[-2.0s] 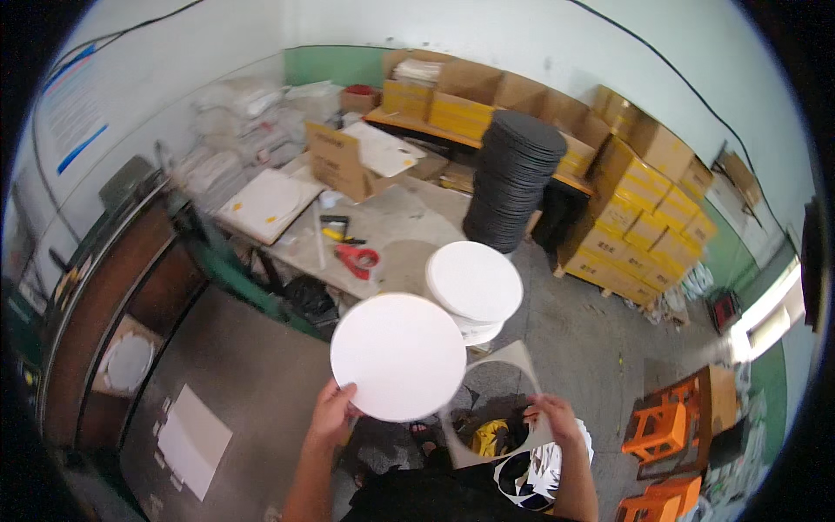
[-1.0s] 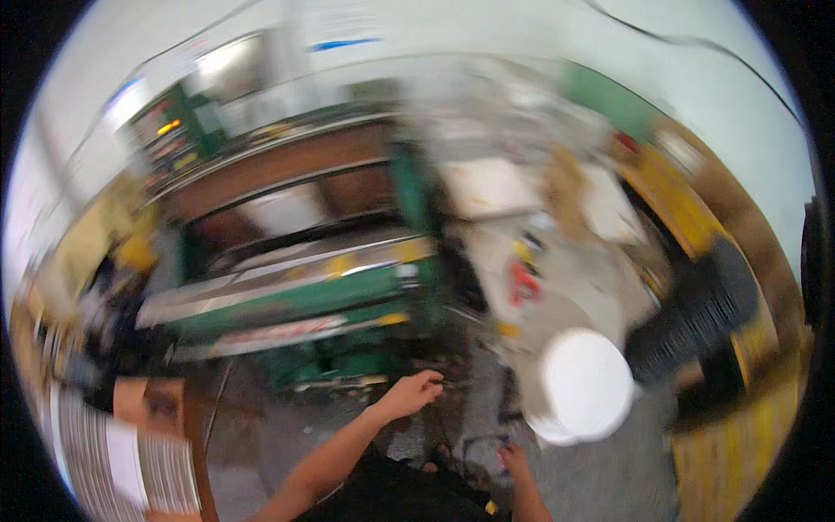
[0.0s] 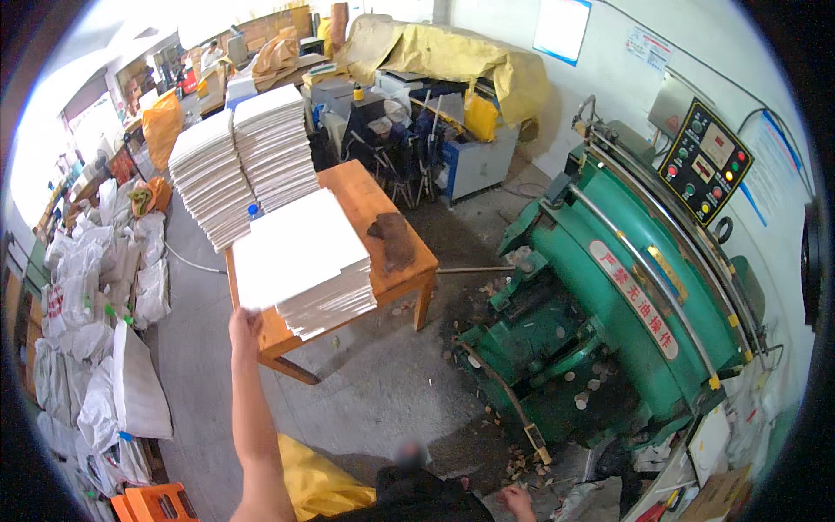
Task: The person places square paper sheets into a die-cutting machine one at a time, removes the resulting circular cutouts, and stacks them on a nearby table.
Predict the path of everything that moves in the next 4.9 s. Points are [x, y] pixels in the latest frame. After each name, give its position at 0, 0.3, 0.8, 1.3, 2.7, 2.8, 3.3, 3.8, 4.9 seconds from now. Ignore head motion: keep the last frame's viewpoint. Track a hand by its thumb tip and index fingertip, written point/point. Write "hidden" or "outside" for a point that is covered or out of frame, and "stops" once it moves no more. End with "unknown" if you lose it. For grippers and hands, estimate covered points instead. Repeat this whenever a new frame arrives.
white paper sheet: hidden hidden hidden [603, 334] [629, 476] [616, 481] outside outside outside
white paper sheet: [298, 251] [270, 280] [513, 305] [532, 415] [602, 343] [607, 344] stops
left hand: [245, 306]/[251, 305] [240, 305]/[243, 296] [464, 305]/[479, 298] [493, 413]/[492, 400] [613, 380]/[619, 361] [618, 385]/[622, 368] [619, 475]/[614, 478] outside [563, 510]/[566, 500]
right hand: [505, 490]/[502, 493] [505, 509]/[501, 511] [554, 470]/[551, 460] [619, 358]/[614, 362] outside/[616, 518] outside outside outside outside

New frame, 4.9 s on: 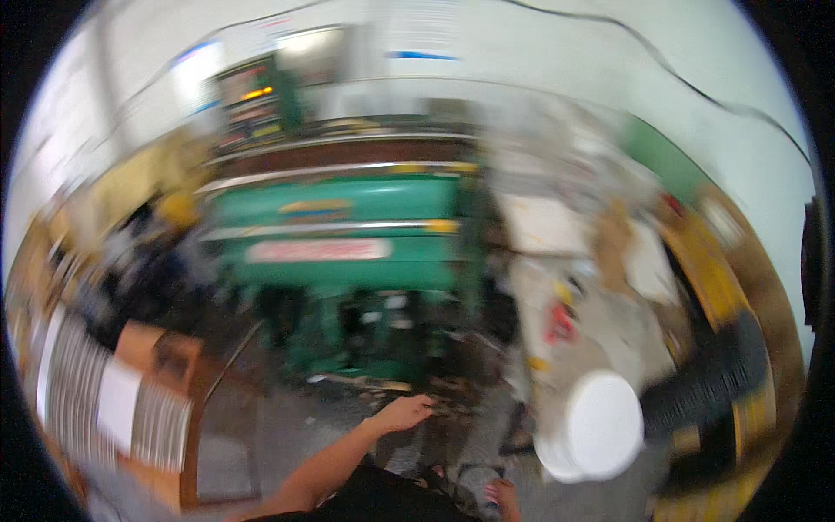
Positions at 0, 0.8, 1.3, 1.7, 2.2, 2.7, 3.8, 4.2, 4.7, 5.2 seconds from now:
white paper sheet: [336, 273] [336, 273] [336, 273] [336, 273] [337, 272] [444, 270] [451, 403] [586, 396] [618, 434] [607, 420]
white paper sheet: hidden [122, 399] [113, 417] [238, 342] [306, 342] [331, 272] [342, 276] [342, 276] [342, 276] hidden
left hand: [430, 412]/[430, 403] [137, 447]/[138, 447] [117, 453]/[118, 449] [218, 386]/[221, 381] [286, 386]/[293, 382] [325, 306]/[331, 307] [414, 381]/[426, 378] [534, 384]/[543, 375] [588, 425]/[587, 419] [356, 413]/[353, 401]
right hand: [492, 480]/[488, 483] [388, 433]/[389, 436] [349, 412]/[362, 412] [374, 268]/[376, 272] [366, 276]/[367, 279] [485, 307]/[486, 302] [469, 466]/[468, 460] outside outside [495, 481]/[496, 482]

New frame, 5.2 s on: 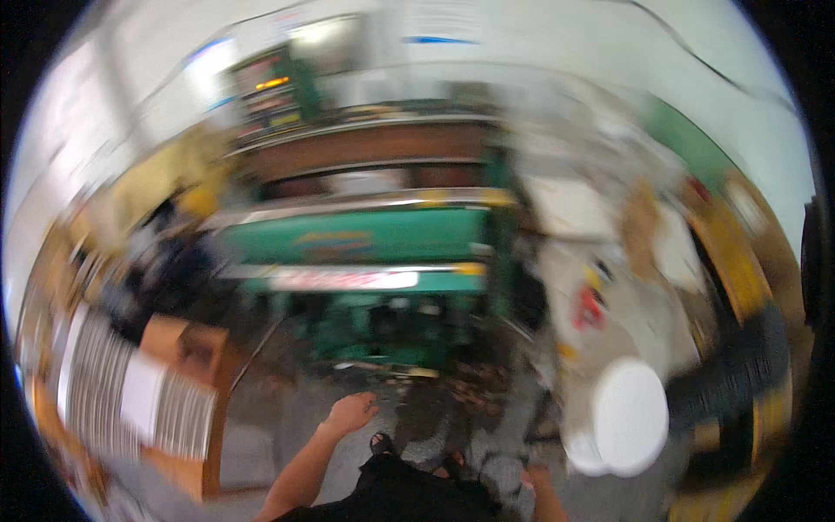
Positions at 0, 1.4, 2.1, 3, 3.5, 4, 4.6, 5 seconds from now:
white paper sheet: hidden hidden [357, 271] [476, 316] [480, 344] [482, 358] [626, 392] [623, 406]
white paper sheet: hidden [139, 449] [312, 371] [351, 272] [344, 271] [350, 261] stops
paper offcut frame with round hole: hidden hidden hidden hidden hidden [489, 457] outside hidden
left hand: [372, 405]/[368, 392] [142, 472]/[146, 468] [283, 403]/[284, 393] [359, 303]/[361, 304] [390, 278]/[379, 263] [434, 339]/[448, 330] [598, 379]/[603, 370] [604, 388]/[603, 380]
right hand: [513, 469]/[514, 469] [415, 433]/[422, 431] [389, 266]/[392, 269] [508, 333]/[513, 325] [486, 374]/[505, 364] [519, 492]/[518, 485] outside outside

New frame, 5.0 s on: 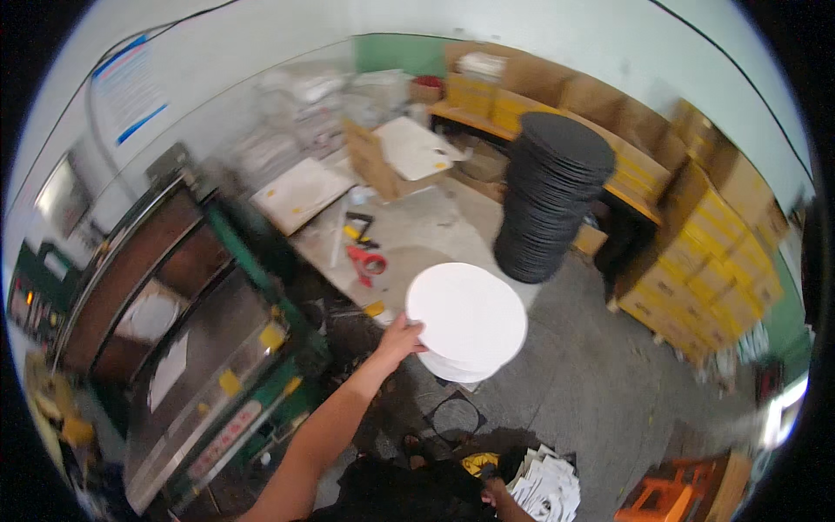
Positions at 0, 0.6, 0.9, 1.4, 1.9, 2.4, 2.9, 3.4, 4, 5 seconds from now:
white paper sheet: [168, 371] [168, 371] [168, 371] [168, 371] [168, 371] [168, 371] [169, 387] [243, 345] [244, 378] [334, 408]
white paper sheet: hidden hidden hidden hidden hidden [193, 504] [207, 475] [181, 397] [175, 397] [172, 384]
left hand: [423, 323]/[421, 315] outside unknown
right hand: [480, 482]/[480, 484] [394, 421]/[396, 423] [324, 463]/[324, 461] [322, 468]/[326, 466] [301, 479]/[307, 475] [204, 365]/[209, 365] [192, 365]/[193, 365] [299, 334]/[297, 327] [302, 393]/[314, 380] [435, 441]/[429, 439]

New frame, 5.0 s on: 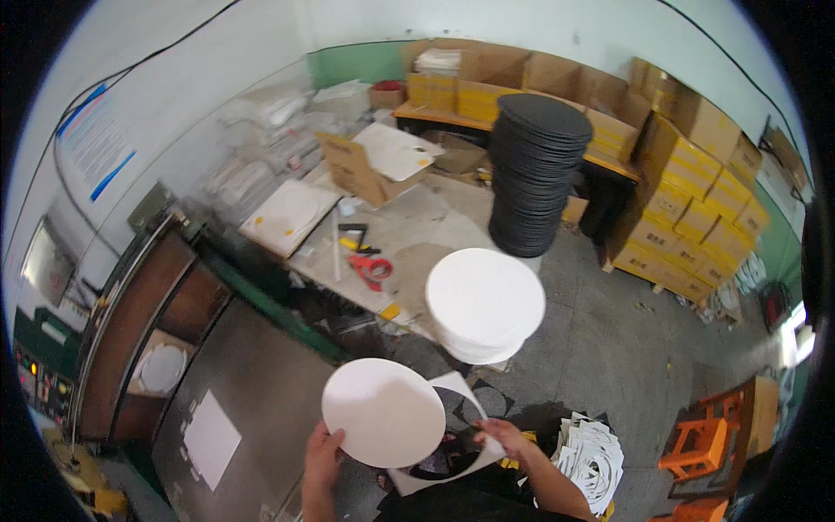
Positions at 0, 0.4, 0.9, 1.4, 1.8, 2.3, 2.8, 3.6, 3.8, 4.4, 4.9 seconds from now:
white paper sheet: [384, 412] [478, 276] [481, 296] stops
white paper sheet: [211, 438] [211, 438] [211, 438] [211, 438] [211, 438] [211, 438] [211, 438] [182, 392] [225, 377] [291, 407] [324, 424]
paper offcut frame with round hole: [450, 433] [659, 411] hidden hidden hidden hidden hidden hidden hidden hidden hidden
white paper sheet: hidden hidden hidden hidden hidden hidden outside [228, 465] [214, 444] stops
left hand: [342, 428]/[342, 413] [433, 317]/[435, 305] [438, 336]/[431, 330] outside unknown
right hand: [482, 424]/[475, 425] [627, 426]/[630, 423] [537, 429]/[536, 428] [405, 452]/[404, 450] [374, 489]/[373, 484] [381, 484]/[388, 477] [227, 416]/[235, 411] [226, 368]/[224, 367] [276, 355]/[273, 351] [358, 399]/[359, 386] [390, 435]/[389, 422]

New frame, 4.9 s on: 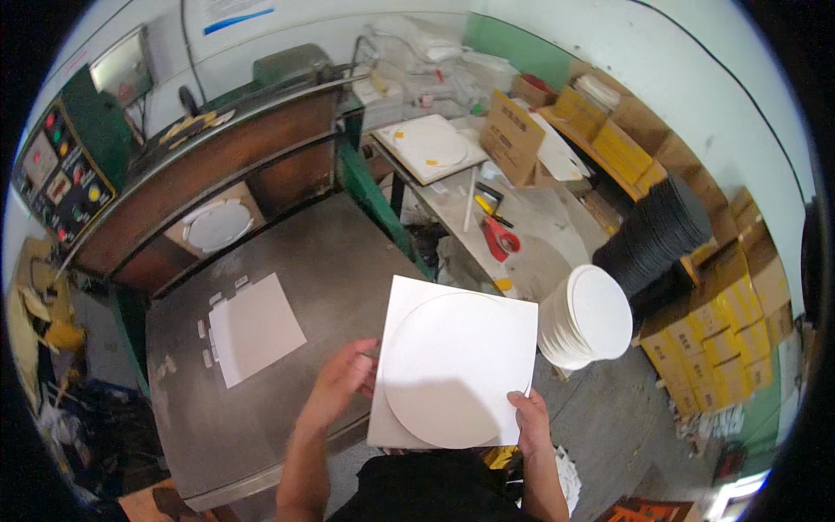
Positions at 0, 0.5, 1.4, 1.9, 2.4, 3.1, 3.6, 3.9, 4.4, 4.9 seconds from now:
white paper sheet: [454, 365] [499, 391] [544, 370] [596, 307] [592, 297] stops
white paper sheet: [257, 329] [257, 329] [257, 329] [257, 329] [257, 329] [257, 329] [257, 329] [258, 319] [262, 260] [424, 318]
paper offcut frame with round hole: hidden hidden [543, 415] [611, 498] hidden hidden hidden hidden hidden hidden
white paper sheet: hidden hidden hidden hidden hidden hidden hidden hidden [243, 368] [238, 319]
left hand: [368, 356]/[381, 353] [444, 377]/[440, 357] [498, 378]/[496, 363] [573, 307]/[568, 302] [506, 350]/[500, 338] outside outside outside [289, 396]/[291, 387] [299, 341]/[279, 339]
right hand: [512, 396]/[507, 383] [523, 417]/[514, 410] [548, 424]/[543, 426] [599, 499]/[595, 504] [515, 417]/[509, 419] [433, 416]/[433, 410] [328, 358]/[326, 365] [296, 293]/[300, 293] [327, 253]/[317, 252] [489, 321]/[488, 313]

